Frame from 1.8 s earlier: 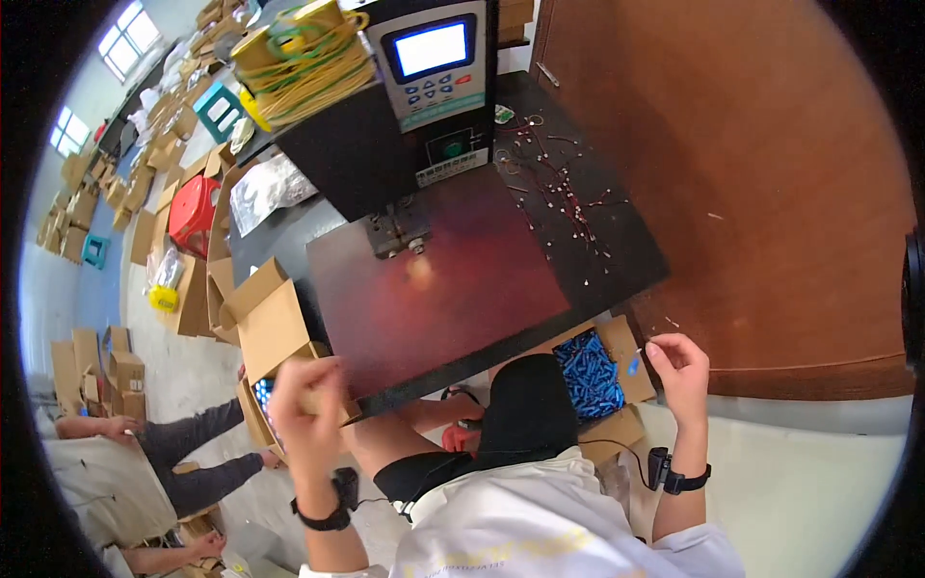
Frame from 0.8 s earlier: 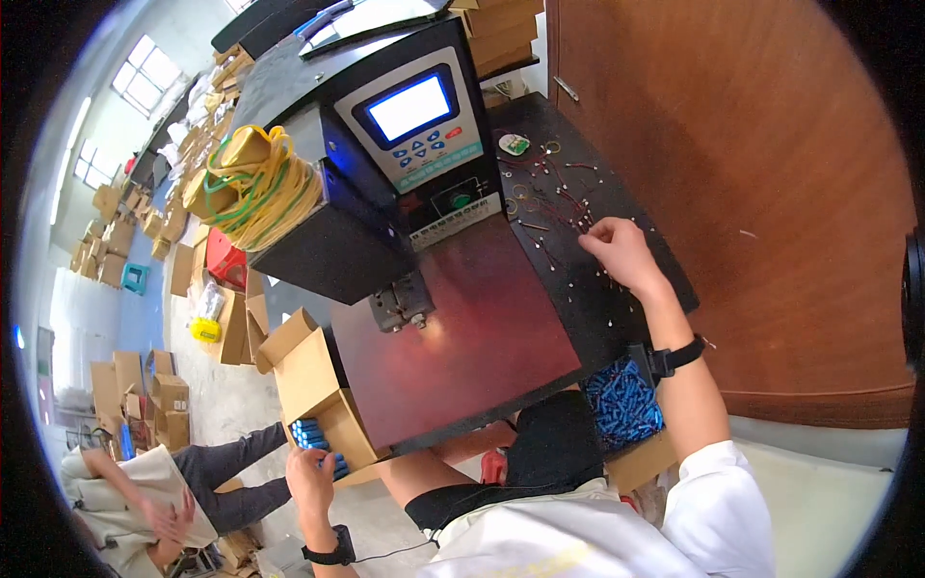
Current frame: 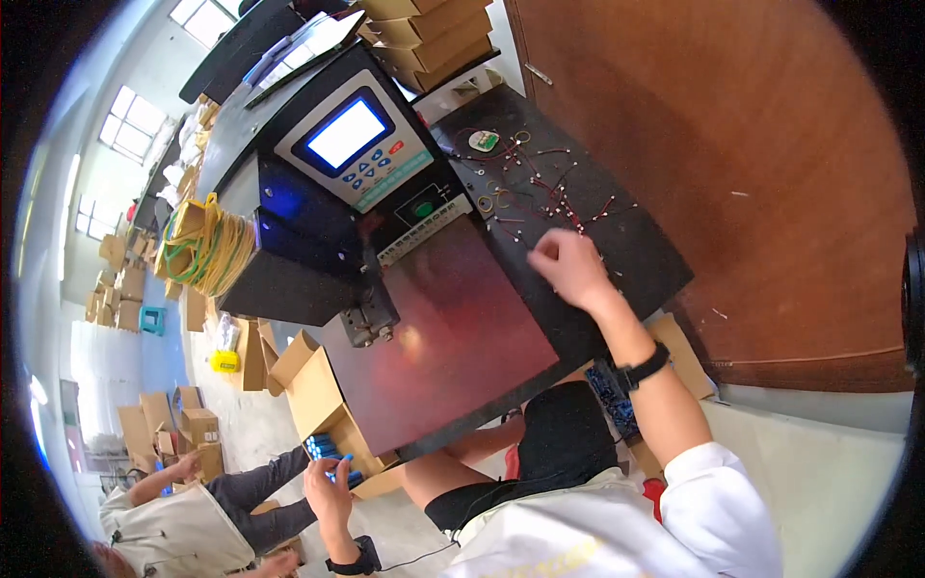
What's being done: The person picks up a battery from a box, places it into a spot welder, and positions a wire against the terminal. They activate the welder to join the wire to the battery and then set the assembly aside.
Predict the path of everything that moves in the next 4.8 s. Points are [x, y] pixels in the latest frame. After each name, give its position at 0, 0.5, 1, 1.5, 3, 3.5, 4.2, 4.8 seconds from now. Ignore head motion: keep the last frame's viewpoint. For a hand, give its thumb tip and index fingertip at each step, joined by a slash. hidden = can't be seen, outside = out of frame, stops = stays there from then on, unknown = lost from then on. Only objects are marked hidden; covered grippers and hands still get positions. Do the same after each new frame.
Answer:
blue cylindrical battery: [340, 462] [337, 470] [340, 464] [341, 464] [375, 418] [390, 387] [412, 321] [410, 324]
thin red wire lead: hidden hidden hidden [525, 212] [580, 242] [499, 301] [487, 283] [483, 283]
thin red wire lead: hidden hidden hidden hidden hidden [523, 372] [505, 354] [501, 353]
left hand: [345, 463]/[337, 467] [341, 469]/[335, 474] [344, 466]/[337, 470] [343, 467]/[337, 469] [367, 427]/[363, 408] [398, 398]/[384, 383] [419, 330]/[406, 327] [420, 329]/[407, 327]
right hand: [532, 258]/[541, 256] [521, 233]/[534, 226] [515, 240]/[530, 229] [519, 221]/[524, 215] [592, 234]/[582, 221] [513, 294]/[515, 280] [499, 279]/[501, 266] [498, 281]/[502, 265]

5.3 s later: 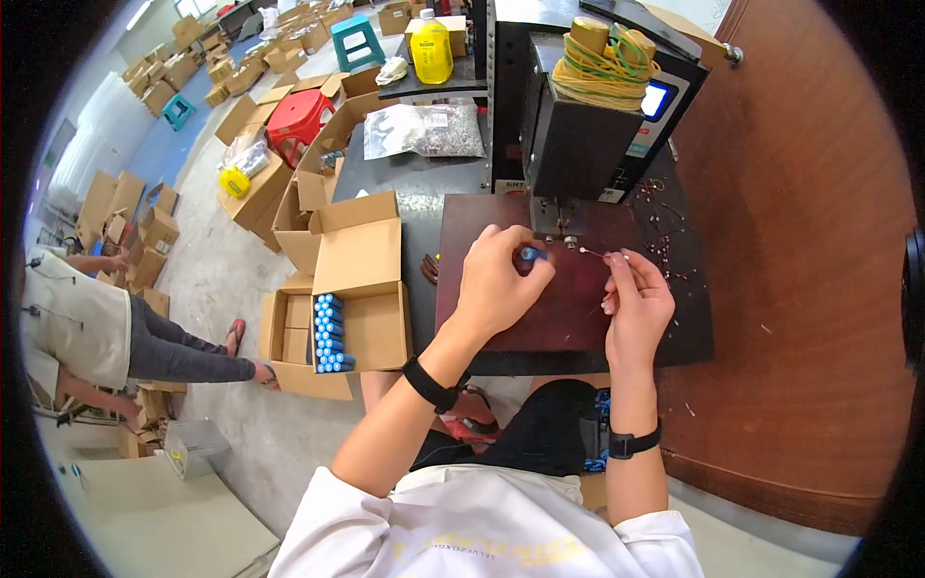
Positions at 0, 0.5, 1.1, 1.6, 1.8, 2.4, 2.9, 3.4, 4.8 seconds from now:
blue cylindrical battery: [532, 254] [548, 250] [547, 251] [650, 418] hidden hidden hidden hidden hidden
blue cylindrical battery: hidden hidden hidden hidden hidden hidden [458, 279] [543, 248] [549, 252]
thin red wire lead: [598, 254] [587, 248] [587, 245] [669, 405] hidden hidden hidden hidden hidden
thin red wire lead: [587, 311] [576, 302] [642, 366] [678, 404] [689, 416] [641, 307] [630, 266] [623, 259] [585, 252]
left hand: [547, 260]/[525, 257] [550, 261]/[540, 258] [553, 266]/[540, 259] [348, 309]/[336, 301] [339, 322]/[324, 312] [359, 313]/[356, 310] [470, 275]/[457, 263] [553, 257]/[536, 251] [550, 265]/[538, 258]
right hand: [618, 259]/[620, 251] [595, 247]/[595, 242] [595, 250]/[596, 244] [704, 411]/[707, 401] [707, 414]/[709, 404] [661, 304]/[661, 299] [646, 265]/[645, 261] [641, 258]/[639, 255] [603, 245]/[607, 246]

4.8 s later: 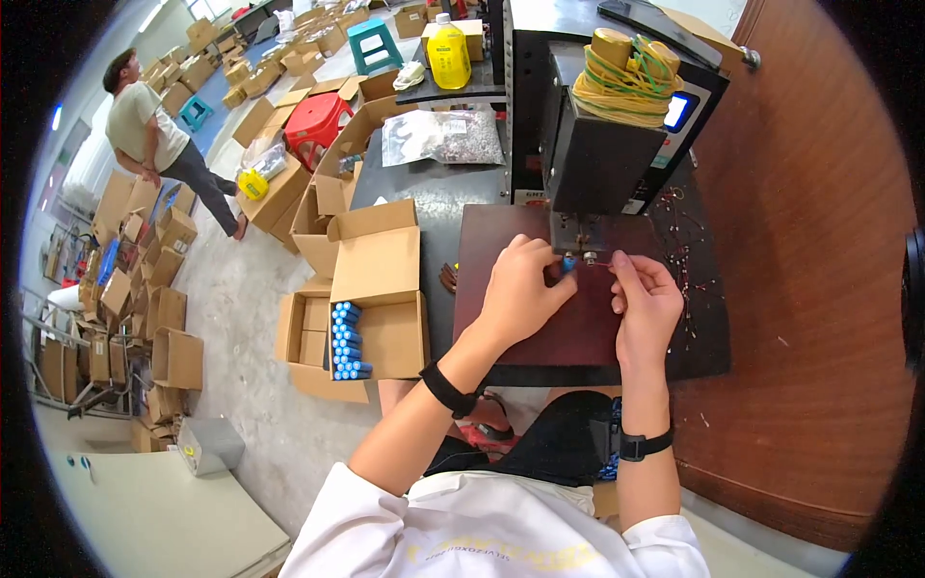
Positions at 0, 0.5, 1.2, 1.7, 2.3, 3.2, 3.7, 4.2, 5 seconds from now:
blue cylindrical battery: [567, 264] [568, 264] [662, 333] hidden hidden hidden hidden hidden hidden
blue cylindrical battery: hidden hidden hidden hidden hidden hidden [344, 308] [391, 285] [539, 284]
thin red wire lead: [603, 264] [636, 297] [678, 344] hidden hidden hidden hidden hidden hidden
thin red wire lead: hidden hidden hidden hidden [672, 273] [739, 255] [686, 297] [651, 307] [643, 304]
left hand: [567, 278]/[555, 270] [569, 276]/[560, 267] [562, 302]/[563, 280] [560, 298]/[562, 285] [557, 294]/[558, 284] [527, 323]/[530, 309] [352, 313]/[338, 304] [403, 293]/[390, 281] [543, 293]/[539, 270]

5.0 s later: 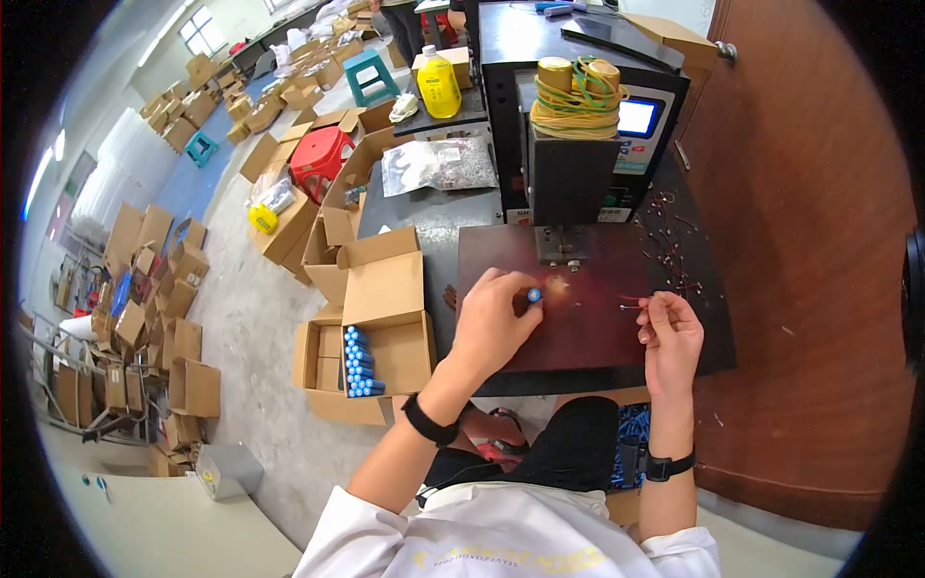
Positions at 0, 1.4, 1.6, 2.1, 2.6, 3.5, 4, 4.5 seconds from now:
blue cylindrical battery: [533, 296] [556, 274] [557, 273] [556, 275] [557, 274] [656, 439] hidden hidden
blue cylindrical battery: hidden hidden hidden hidden hidden hidden [361, 334] [484, 314]
thin red wire lead: [636, 306] [620, 286] [622, 282] [584, 273] [584, 271] [676, 431] hidden hidden
thin red wire lead: [633, 298] [624, 272] [624, 271] hidden hidden [724, 397] [704, 341] [637, 291]
left hand: [538, 304]/[533, 283] [560, 283]/[545, 279] [562, 283]/[544, 276] [561, 286]/[541, 283] [560, 284]/[543, 281] [399, 339]/[394, 330] [372, 357]/[367, 354] [478, 321]/[471, 297]
right hand: [657, 300]/[653, 293] [637, 288]/[642, 283] [641, 287]/[644, 281] [604, 271]/[608, 266] [591, 271]/[597, 264] [738, 407]/[741, 403] [724, 349]/[728, 338] [655, 292]/[659, 285]

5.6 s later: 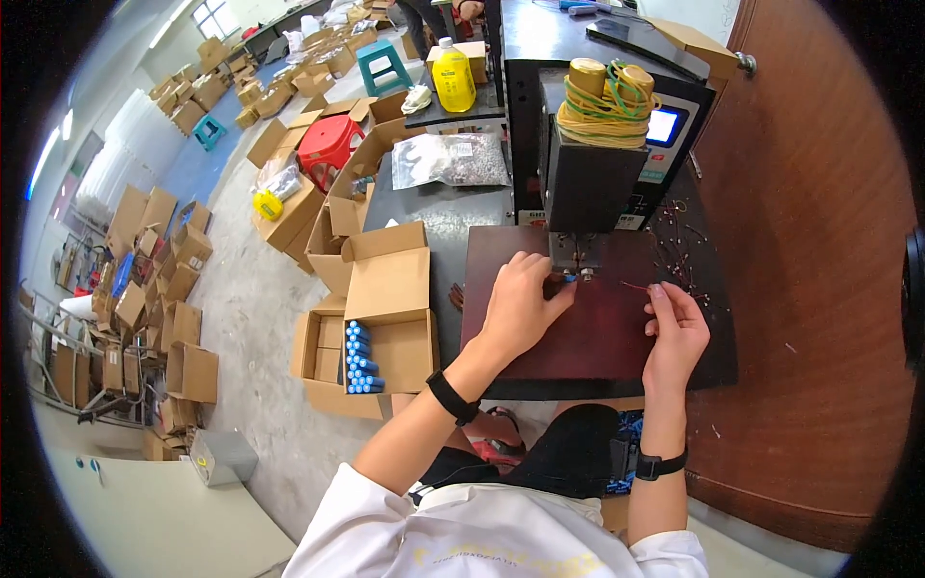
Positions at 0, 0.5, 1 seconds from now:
thin red wire lead: [639, 286] [637, 285] [600, 281]
right hand: [656, 291]/[660, 283] [656, 290]/[660, 281] [621, 282]/[624, 275]

